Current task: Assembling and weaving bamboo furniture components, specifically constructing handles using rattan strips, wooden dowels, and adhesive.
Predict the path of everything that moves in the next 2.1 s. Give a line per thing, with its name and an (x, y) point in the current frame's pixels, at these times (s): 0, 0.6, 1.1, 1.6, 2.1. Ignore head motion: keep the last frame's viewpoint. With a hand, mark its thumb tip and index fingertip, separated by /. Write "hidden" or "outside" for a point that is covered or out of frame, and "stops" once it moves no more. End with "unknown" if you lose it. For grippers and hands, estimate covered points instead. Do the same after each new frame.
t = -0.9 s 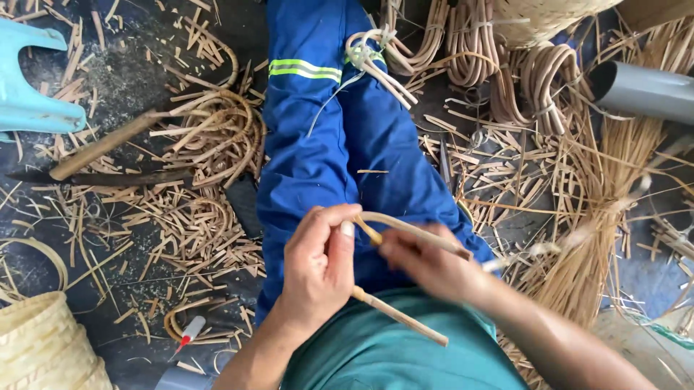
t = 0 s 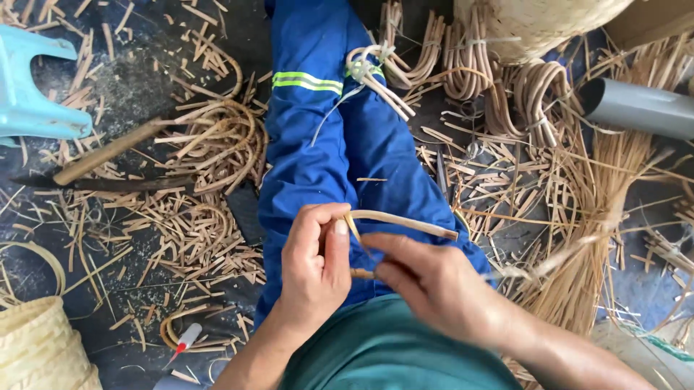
U-shaped rattan handle: (371, 214) (374, 239) (386, 247) (382, 233) (380, 247)
thin rattan wrapping strip: (357, 234) (367, 242) (378, 226) (374, 254) (369, 226)
left hand: (339, 223)/(344, 210) (359, 246)/(358, 234) (361, 248)/(365, 243) (355, 236)/(367, 227) (359, 251)/(360, 245)
right hand: (380, 274)/(368, 248) (403, 281)/(379, 250) (388, 219)/(382, 213) (393, 291)/(386, 274) (389, 228)/(370, 203)

